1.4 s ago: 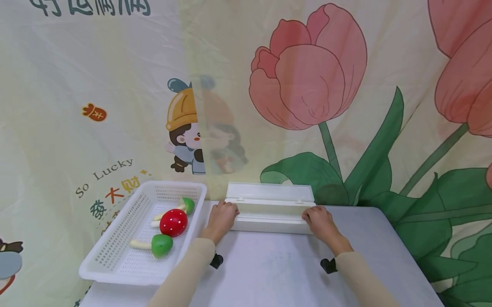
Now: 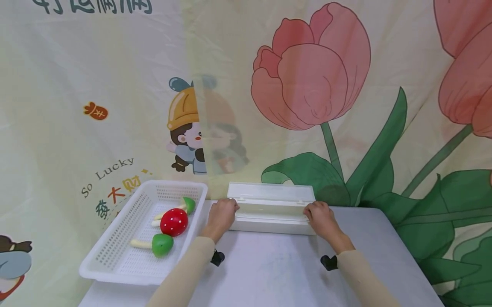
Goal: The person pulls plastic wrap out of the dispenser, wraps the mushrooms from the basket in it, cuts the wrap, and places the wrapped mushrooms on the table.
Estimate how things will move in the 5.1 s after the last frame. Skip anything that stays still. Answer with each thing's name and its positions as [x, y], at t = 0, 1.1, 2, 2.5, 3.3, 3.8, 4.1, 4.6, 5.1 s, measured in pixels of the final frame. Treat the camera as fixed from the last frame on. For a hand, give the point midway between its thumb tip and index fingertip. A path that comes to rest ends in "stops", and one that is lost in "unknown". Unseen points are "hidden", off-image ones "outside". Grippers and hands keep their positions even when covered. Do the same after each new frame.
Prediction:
clear plastic wrap sheet: [270, 211] [271, 206] [273, 208] [273, 207] [274, 198] [275, 204] [274, 209] [276, 209] [276, 205]
left hand: [235, 209] [237, 206] [235, 211] [233, 209] [232, 191] [228, 200] [227, 207] [227, 206] [227, 200]
right hand: [305, 214] [304, 211] [309, 213] [311, 210] [318, 195] [323, 201] [324, 207] [326, 205] [327, 199]

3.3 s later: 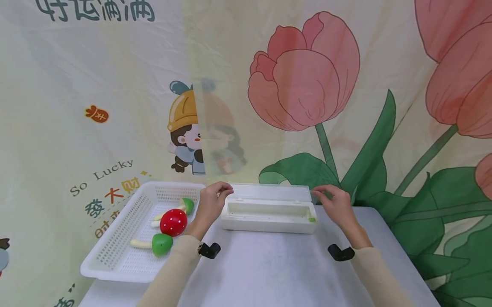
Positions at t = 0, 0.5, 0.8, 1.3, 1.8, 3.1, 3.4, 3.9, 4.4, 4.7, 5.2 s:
clear plastic wrap sheet: [271, 196] [273, 201] [272, 206] [273, 206] [273, 203] [276, 210] [274, 232] [272, 259] [270, 264] stops
left hand: [231, 190] [226, 198] [225, 205] [226, 204] [225, 198] [219, 207] [221, 243] [225, 293] outside outside outside
right hand: [313, 193] [318, 198] [319, 204] [320, 202] [322, 196] [336, 209] [333, 242] [322, 291] [309, 305] [306, 306] outside

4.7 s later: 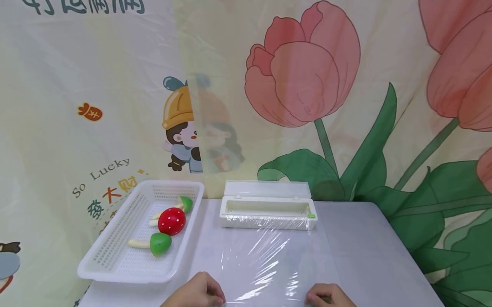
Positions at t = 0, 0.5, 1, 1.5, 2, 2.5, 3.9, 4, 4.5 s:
left hand: [221, 306] outside outside [201, 262] [161, 204] [154, 213] [157, 222] [157, 224] [151, 226]
right hand: [306, 300] outside [312, 291] [310, 284] stops

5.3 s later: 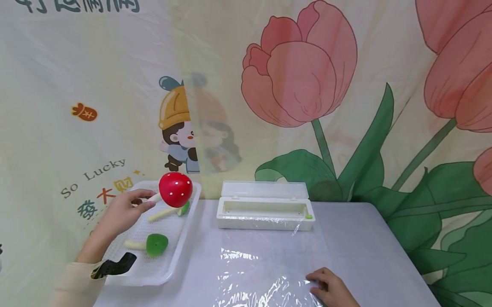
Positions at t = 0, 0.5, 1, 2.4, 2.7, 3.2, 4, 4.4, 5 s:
red toy mushroom with white spots: [171, 191] [202, 189] [240, 214] [278, 272] stops
left hand: [152, 201] [183, 196] [221, 223] [261, 278] stops
right hand: [306, 286] [307, 288] [306, 287] outside outside [313, 300] [290, 272] [286, 265] [287, 270]

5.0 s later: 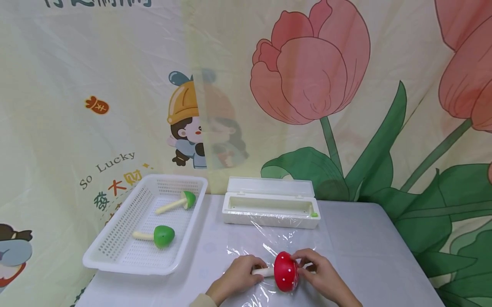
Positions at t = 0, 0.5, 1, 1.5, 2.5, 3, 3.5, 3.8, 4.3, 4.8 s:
red toy mushroom with white spots: [281, 272] [280, 270] [281, 271] [280, 271] [273, 269] [274, 266] [274, 265] [273, 265] stops
clear plastic wrap sheet: [271, 256] [270, 257] [271, 256] [270, 255] [264, 256] [263, 255] [265, 251] [266, 250] [267, 247] [267, 245]
left hand: [263, 276] [263, 276] [263, 277] [263, 275] outside [239, 285] [235, 258] [243, 254] [255, 274] [251, 274]
right hand: [291, 266] [291, 264] [299, 260] [284, 253] [283, 264] [280, 262] [279, 260] [279, 260] [279, 255] [281, 249]

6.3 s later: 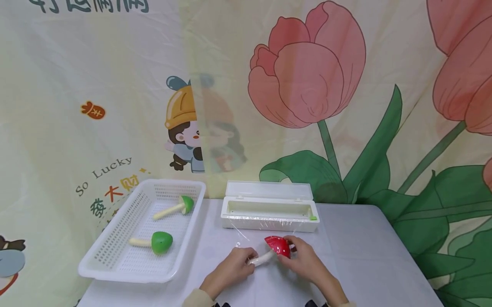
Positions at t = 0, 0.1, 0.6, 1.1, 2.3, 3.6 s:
red toy mushroom with white spots: [274, 250] [275, 248] [272, 244] [269, 243] [267, 240] [273, 242]
clear plastic wrap sheet: [265, 241] [265, 240] [263, 238] [262, 237] [281, 233] [291, 234]
left hand: [253, 265] [254, 263] [251, 263] [247, 267] [248, 247] [287, 220]
right hand: [277, 250] [277, 248] [274, 242] [270, 241] [305, 223] [313, 217]

